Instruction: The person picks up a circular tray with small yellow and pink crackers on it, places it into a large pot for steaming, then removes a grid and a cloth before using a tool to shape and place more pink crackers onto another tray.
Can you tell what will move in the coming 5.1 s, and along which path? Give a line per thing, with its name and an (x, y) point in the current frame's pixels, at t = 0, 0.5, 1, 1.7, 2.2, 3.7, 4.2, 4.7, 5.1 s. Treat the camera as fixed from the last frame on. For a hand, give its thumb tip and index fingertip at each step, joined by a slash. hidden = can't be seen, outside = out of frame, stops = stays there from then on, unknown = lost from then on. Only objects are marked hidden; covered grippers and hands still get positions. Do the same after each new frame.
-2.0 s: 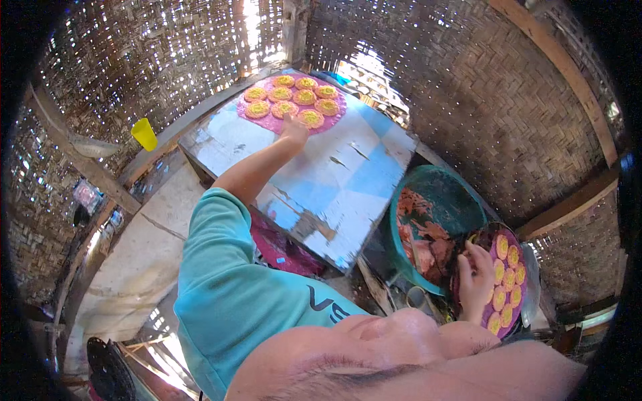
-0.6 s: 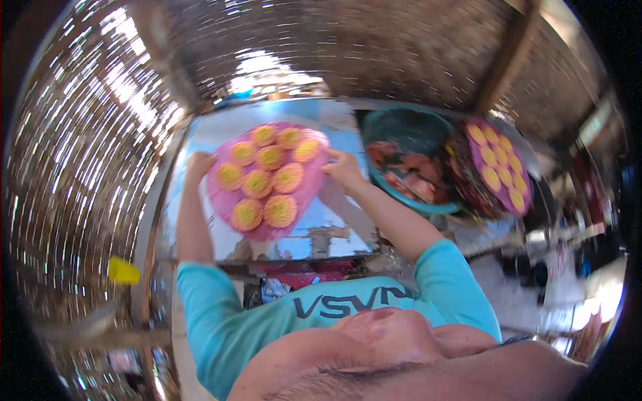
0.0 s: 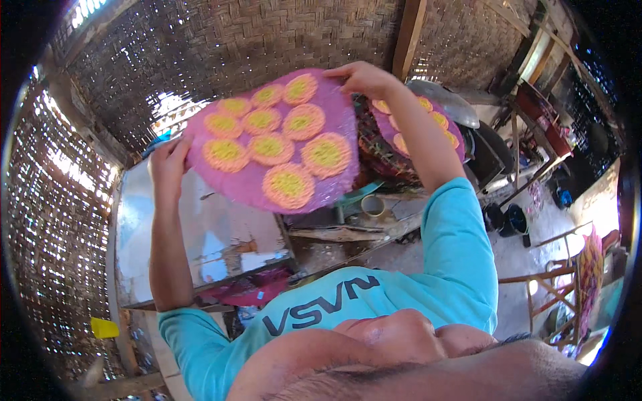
pink round mat with crackers: (273, 142) (406, 128) (394, 138) (387, 141) stops
left hand: (188, 136)/(191, 141) (346, 132)/(336, 134) (345, 162)/(340, 168) (335, 173)/(342, 182) (365, 199)/(370, 203) (320, 151)/(316, 148) (296, 125)/(286, 110) (280, 135)/(271, 124) (296, 121)/(285, 113)
right hand: (343, 94)/(324, 77) (425, 89)/(407, 75) (417, 100)/(399, 89) (413, 102)/(406, 91) (471, 214)/(468, 208) (461, 270)/(460, 267) (453, 167)/(449, 162) (457, 136)/(457, 133) (416, 164)/(415, 162)

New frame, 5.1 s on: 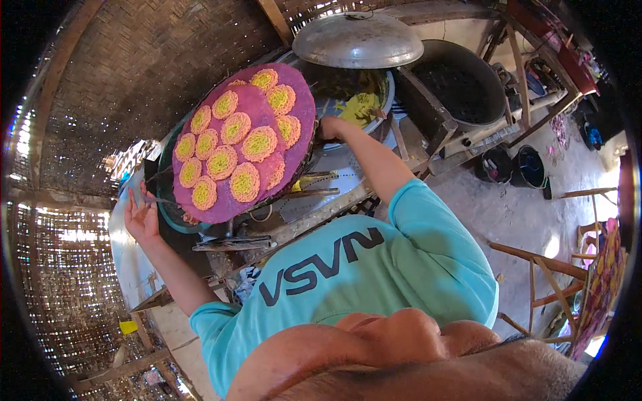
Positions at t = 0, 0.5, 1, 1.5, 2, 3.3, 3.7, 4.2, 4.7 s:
pink round mat with crackers: (227, 150) (226, 151) (219, 154) (219, 157) (224, 170) (253, 121) (307, 114) (329, 112) (340, 108)
stack of cracker trays with wire handles: (281, 112) (283, 115) (276, 111) (278, 122) (303, 168) (342, 116) (385, 81) (385, 68) (379, 64)
left hand: (129, 201)/(131, 188) (130, 199)/(132, 186) (130, 184)/(135, 172) (121, 175)/(132, 157) (101, 128)/(119, 103) (172, 67)/(203, 53) (226, 54)/(248, 50) (256, 76)/(274, 74) (266, 91)/(278, 90)
right hand: (318, 140)/(322, 135) (321, 120)/(318, 120) (325, 23)/(330, 17) (323, 27)/(324, 24) outside outside outside outside outside

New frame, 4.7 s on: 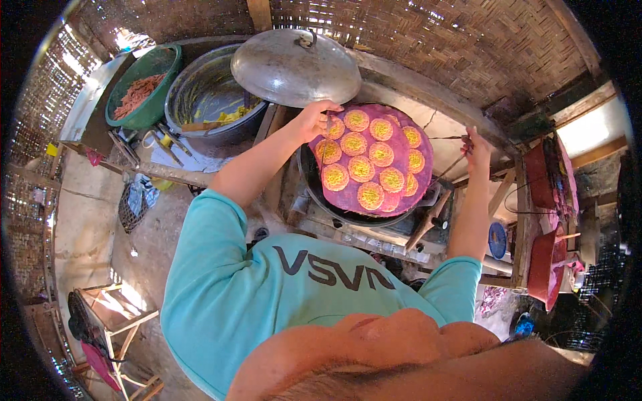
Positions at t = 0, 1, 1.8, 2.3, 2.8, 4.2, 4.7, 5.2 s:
stack of cracker trays with wire handles: (414, 157) (405, 156) (402, 148) (402, 148) (402, 148) hidden hidden hidden
domed metal pot lid: (296, 68) (296, 68) (296, 68) (296, 68) (296, 68) (314, 64) (295, 58) (300, 57)
left hand: (335, 105)/(341, 110) (317, 136)/(316, 143) (293, 168)/(290, 158) (324, 192)/(333, 179) (227, 219)/(229, 207) (199, 223)/(195, 211) (180, 282)/(171, 272) (172, 278)/(163, 268)
right hand: (474, 130)/(467, 129) (450, 134)/(447, 139) (423, 143)/(425, 142) (350, 133)/(353, 124) (313, 145)/(331, 130) (330, 33)/(343, 29) (307, 21)/(318, 24) (335, 17)/(334, 21)

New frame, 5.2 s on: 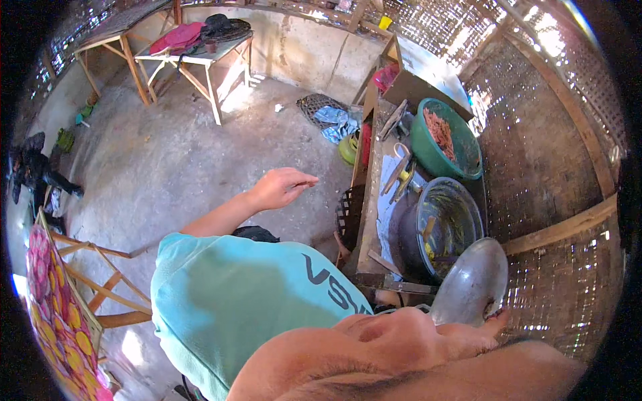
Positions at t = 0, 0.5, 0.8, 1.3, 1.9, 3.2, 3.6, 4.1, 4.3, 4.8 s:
domed metal pot lid: (471, 288) (464, 341) (419, 370) (389, 363) (384, 359) outside stops
left hand: (304, 188)/(316, 181) (341, 181)/(353, 176) (345, 173)/(357, 169) (349, 181)/(361, 178) (338, 178)/(350, 175) (331, 203)/(345, 201) (308, 144)/(321, 139) (273, 104)/(282, 98) (270, 104)/(280, 98) (297, 89)/(305, 85)
right hand: (508, 310)/(504, 310) (484, 383)/(484, 378) outside (417, 384)/(420, 386) (410, 378)/(414, 379) (391, 352)/(394, 354) (421, 300)/(427, 301) (330, 219)/(332, 221) (334, 203)/(333, 205) (331, 184)/(328, 185)

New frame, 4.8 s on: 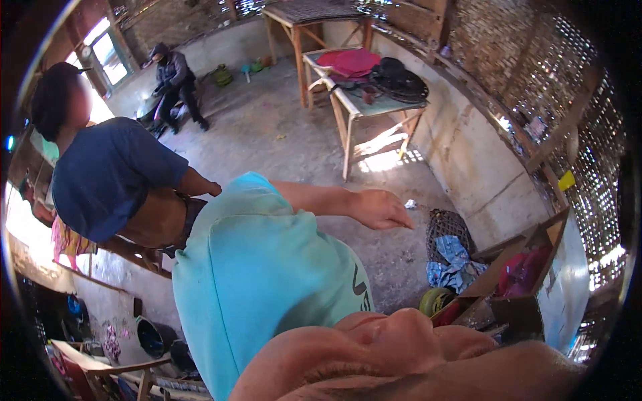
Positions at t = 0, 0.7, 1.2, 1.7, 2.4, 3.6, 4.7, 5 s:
round woven bamboo grid: hidden hidden (310, 361) (233, 360) (169, 279) outside outside outside
left hand: (392, 227)/(407, 228) (461, 239)/(471, 245) (465, 259)/(468, 264) (409, 325)/(414, 324) (372, 337)/(374, 327) (434, 248)/(426, 244) (377, 237)/(371, 236) (372, 247)/(373, 230)
right hand: (383, 322)/(381, 320) (392, 351)/(393, 348) (269, 353)/(272, 356) (212, 343)/(209, 348) (178, 282)/(177, 285) (191, 400)/outside outside outside

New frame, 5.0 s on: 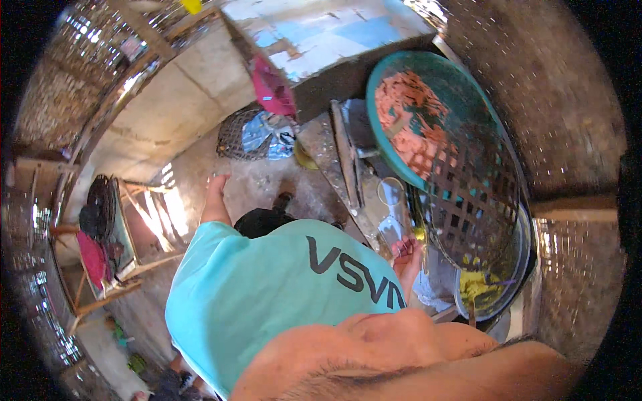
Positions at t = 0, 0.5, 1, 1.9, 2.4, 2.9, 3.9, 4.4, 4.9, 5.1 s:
empty pink round mat: hidden hidden hidden hidden hidden (295, 82) (186, 26) (313, 61) (482, 175) (489, 187)
left hand: (227, 174)/(213, 174) (256, 95)/(257, 95) (270, 64)/(262, 69) (316, 75)/(314, 80) (275, 61)/(269, 57) (284, 62)/(283, 60) (217, 44)/(222, 30) (254, 76)/(262, 54) (214, 54)/(226, 36) (229, 53)/(244, 36)
right hand: (423, 246)/(412, 237) (382, 200)/(376, 196) (355, 193)/(353, 191) (348, 202)/(347, 199) (343, 202)/(340, 202) (349, 213)/(348, 213) (301, 120)/(320, 84) (417, 100)/(425, 95) (497, 217)/(502, 218) (489, 236)/(492, 241)

